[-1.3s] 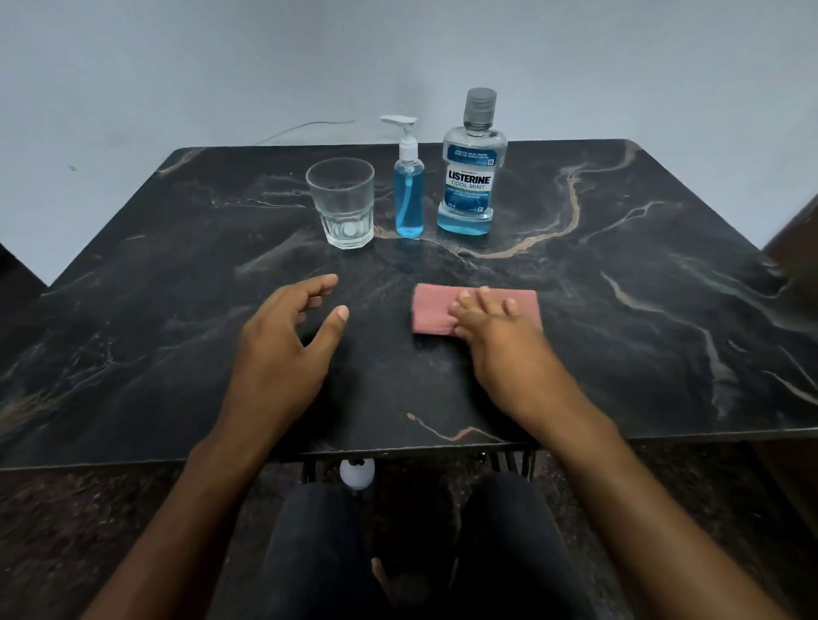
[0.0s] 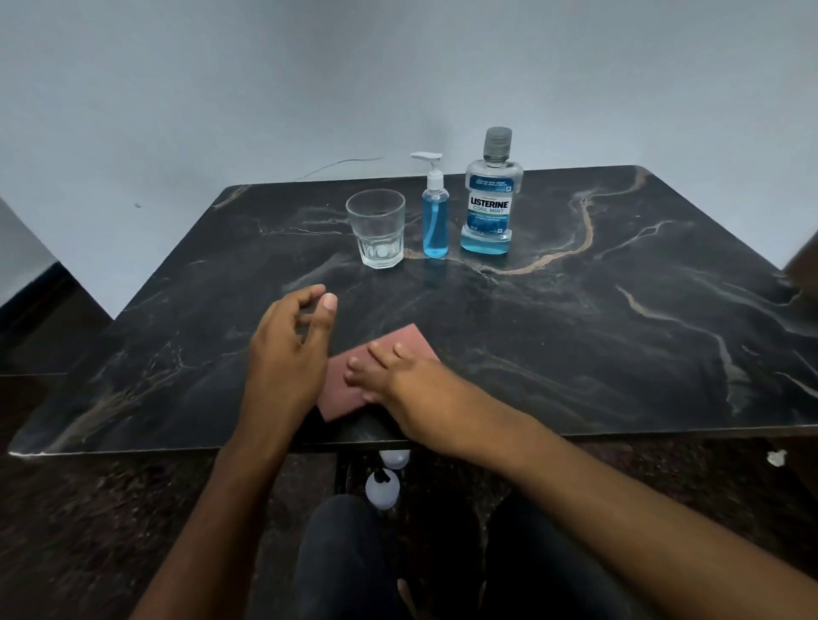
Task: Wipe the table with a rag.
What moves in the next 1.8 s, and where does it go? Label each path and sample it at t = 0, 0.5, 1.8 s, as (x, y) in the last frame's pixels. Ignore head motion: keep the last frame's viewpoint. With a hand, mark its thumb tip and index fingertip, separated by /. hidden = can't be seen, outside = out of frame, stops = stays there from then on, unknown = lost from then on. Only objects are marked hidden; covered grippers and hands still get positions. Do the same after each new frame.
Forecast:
pink folded rag: (377, 372) (381, 295) (301, 261)
left hand: (326, 297)/(326, 287) (299, 297)/(301, 287) (273, 303)/(285, 269)
right hand: (377, 386)/(351, 364) (370, 257)/(363, 261) (299, 283)/(285, 256)

